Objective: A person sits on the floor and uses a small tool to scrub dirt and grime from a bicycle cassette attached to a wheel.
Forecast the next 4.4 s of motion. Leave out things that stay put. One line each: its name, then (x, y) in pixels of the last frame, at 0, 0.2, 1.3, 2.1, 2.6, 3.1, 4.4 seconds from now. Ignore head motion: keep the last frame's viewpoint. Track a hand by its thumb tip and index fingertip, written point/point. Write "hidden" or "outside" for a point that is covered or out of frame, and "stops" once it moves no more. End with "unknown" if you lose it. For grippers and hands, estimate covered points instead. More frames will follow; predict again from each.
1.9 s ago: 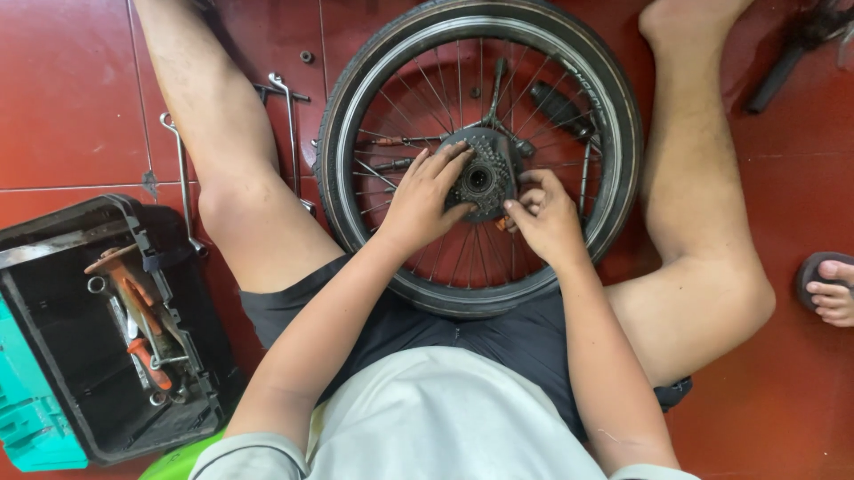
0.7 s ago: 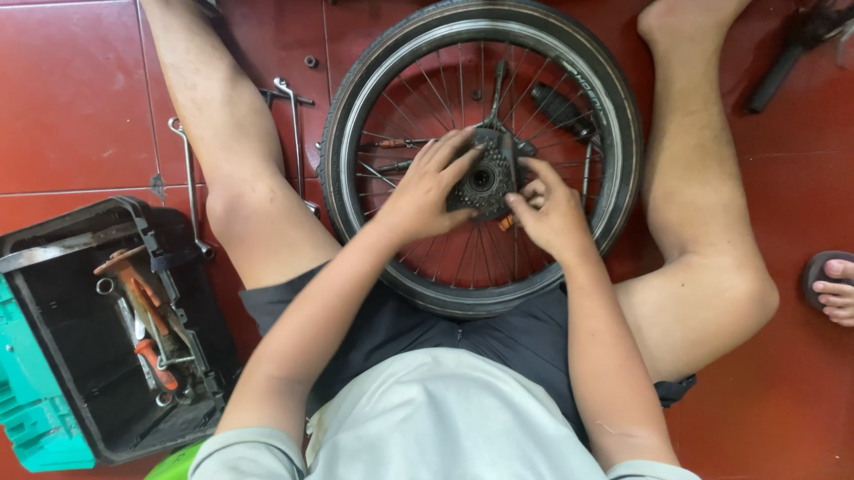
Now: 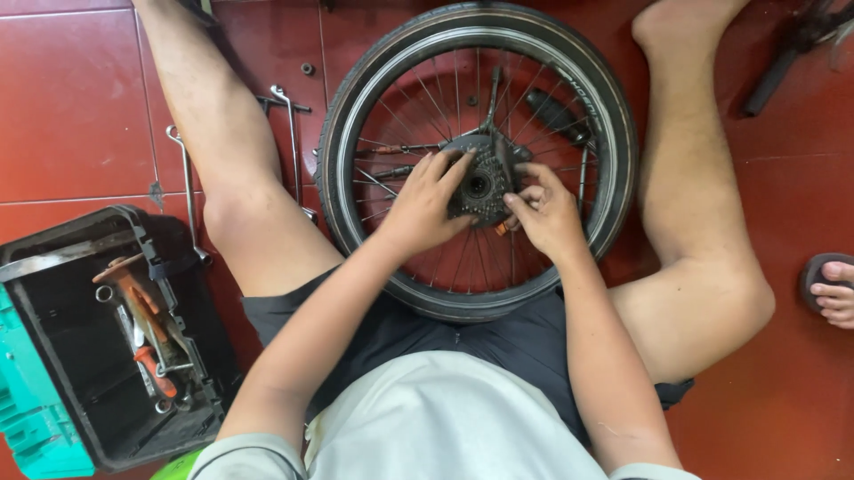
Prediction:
left hand: (473, 224)/(474, 154) (469, 220)/(480, 159) (468, 230)/(477, 155) (464, 218)/(482, 150) (490, 220)/(457, 164) (473, 219)/(475, 156) (467, 221)/(479, 158)
right hand: (509, 198)/(515, 167) (513, 195)/(513, 178) (510, 202)/(515, 191) (517, 192)/(520, 186) (518, 193)/(518, 187) (519, 170)/(523, 152) (519, 193)/(517, 160)

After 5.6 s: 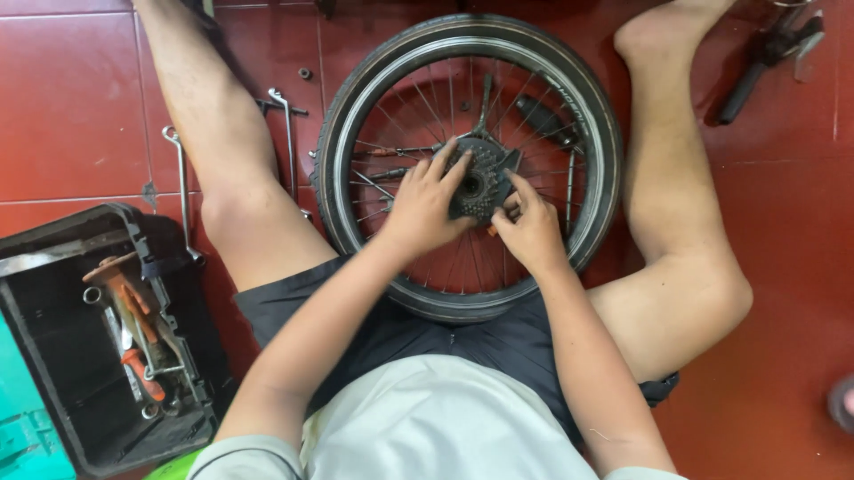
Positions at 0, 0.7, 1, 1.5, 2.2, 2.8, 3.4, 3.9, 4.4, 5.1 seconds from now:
left hand: (471, 228)/(469, 154) (479, 221)/(458, 169) (459, 221)/(474, 160) (474, 226)/(470, 148) (469, 225)/(481, 153) (467, 230)/(475, 150) (469, 229)/(479, 150) (483, 222)/(455, 164) (483, 221)/(454, 167) (482, 221)/(460, 160)

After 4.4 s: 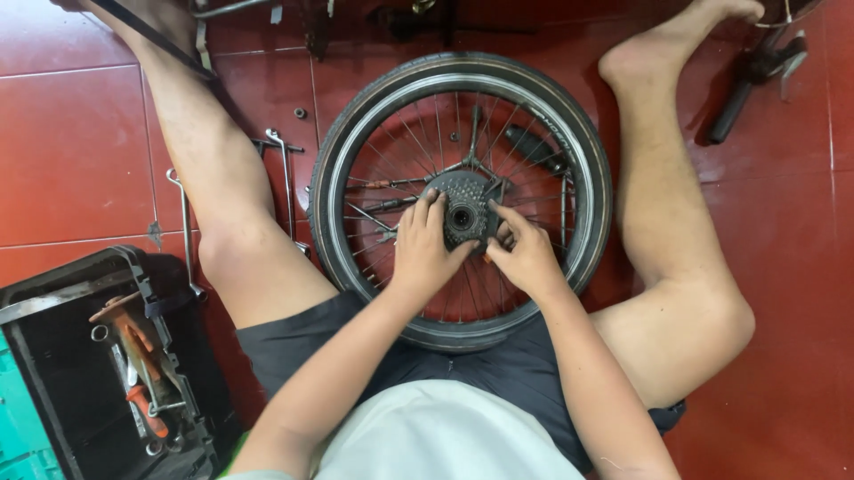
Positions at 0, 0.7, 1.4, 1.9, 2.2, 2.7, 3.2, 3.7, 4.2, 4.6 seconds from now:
left hand: (474, 249)/(443, 198) (474, 249)/(448, 191) (474, 258)/(452, 186) (471, 252)/(446, 199) (441, 248)/(470, 192) (469, 255)/(449, 194) (467, 253)/(445, 196) (462, 253)/(450, 194) (451, 251)/(469, 190) (472, 251)/(446, 198)

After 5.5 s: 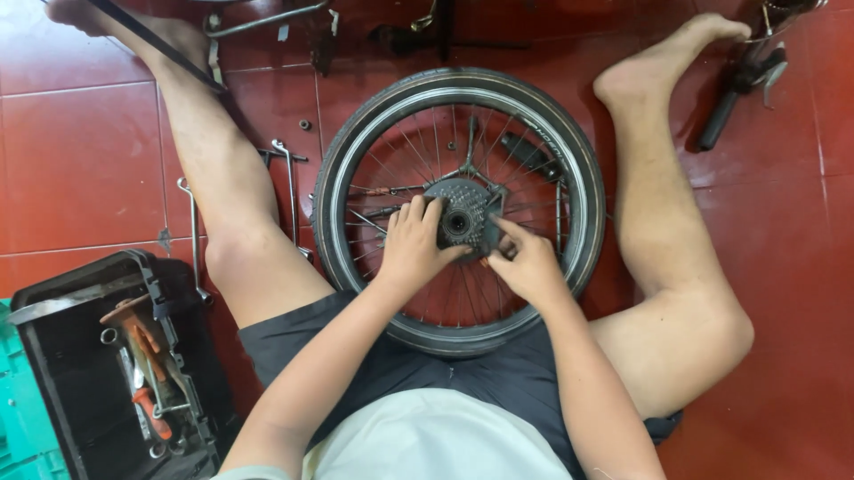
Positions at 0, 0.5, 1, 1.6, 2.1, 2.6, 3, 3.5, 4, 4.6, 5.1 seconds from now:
small dark gray scrubbing sheet: (492, 221) (485, 194) (473, 182) (470, 188) (466, 186) (459, 190) (459, 187) (469, 195) (432, 199) (436, 187) (482, 199)
left hand: (464, 259)/(442, 203) (456, 257)/(449, 195) (464, 188)/(454, 163) (457, 194)/(442, 175) (447, 188)/(435, 161) (437, 194)/(436, 166) (439, 184)/(441, 165) (443, 194)/(446, 180) (414, 220)/(420, 210) (431, 214)/(414, 194) (463, 255)/(451, 198)
right hand: (493, 257)/(491, 223) (501, 212)/(490, 200) (481, 214)/(480, 200) (478, 213)/(482, 188) (482, 211)/(477, 185) (477, 213)/(477, 191) (478, 209)/(473, 192) (494, 210)/(486, 192) (456, 196)/(442, 188) (471, 195)/(459, 182) (494, 231)/(486, 204)

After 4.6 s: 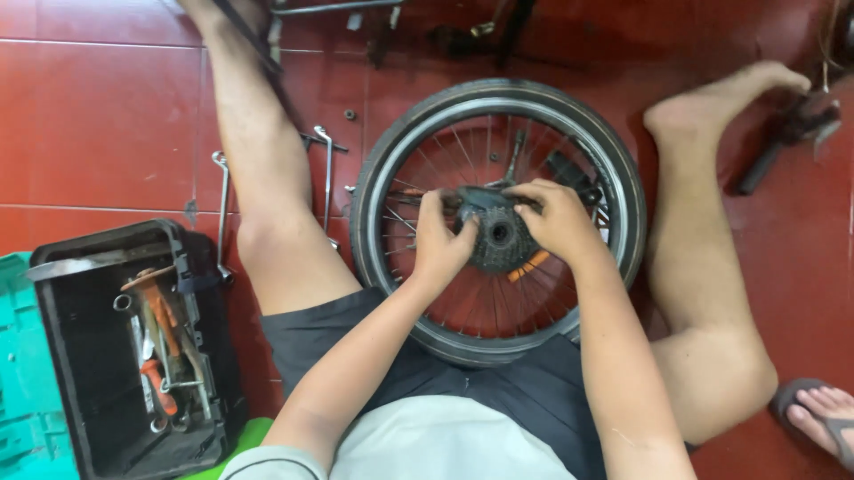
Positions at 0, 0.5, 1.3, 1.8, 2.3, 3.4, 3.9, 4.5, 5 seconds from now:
small dark gray scrubbing sheet: (483, 199) (526, 217) (532, 230) stops
left hand: (474, 225)/(460, 203) (496, 269)/(494, 211) (494, 275)/(515, 212) (490, 281)/(499, 203) (487, 273)/(500, 212) (483, 272)/(495, 212) (490, 276)/(497, 206) (499, 277)/(498, 203) (497, 273)/(483, 224)
right hand: (516, 212)/(506, 197) (534, 251)/(529, 222) (528, 256)/(533, 224) (523, 260)/(533, 232) stops

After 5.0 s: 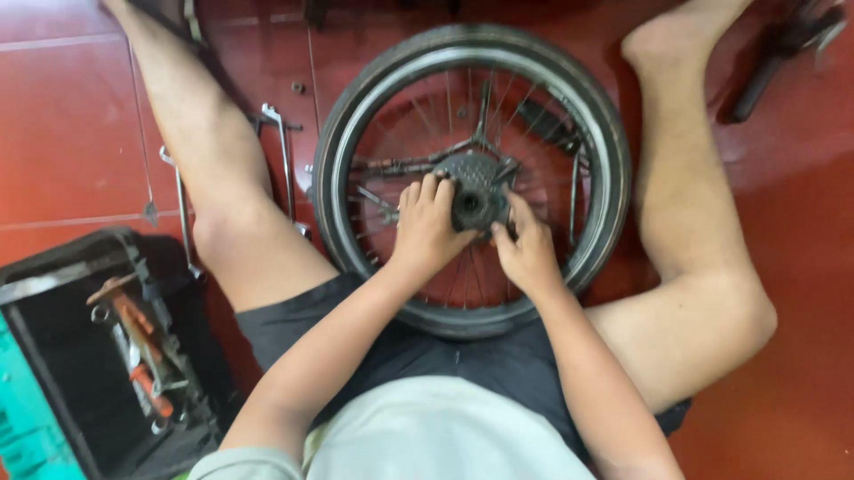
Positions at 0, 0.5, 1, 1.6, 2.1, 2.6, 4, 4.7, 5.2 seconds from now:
left hand: (474, 238)/(452, 188) (459, 241)/(473, 181) (454, 241)/(481, 174) (453, 244)/(476, 180) (476, 235)/(451, 181) (458, 241)/(474, 183) (457, 231)/(475, 176) (454, 239)/(473, 177) (461, 242)/(478, 167)

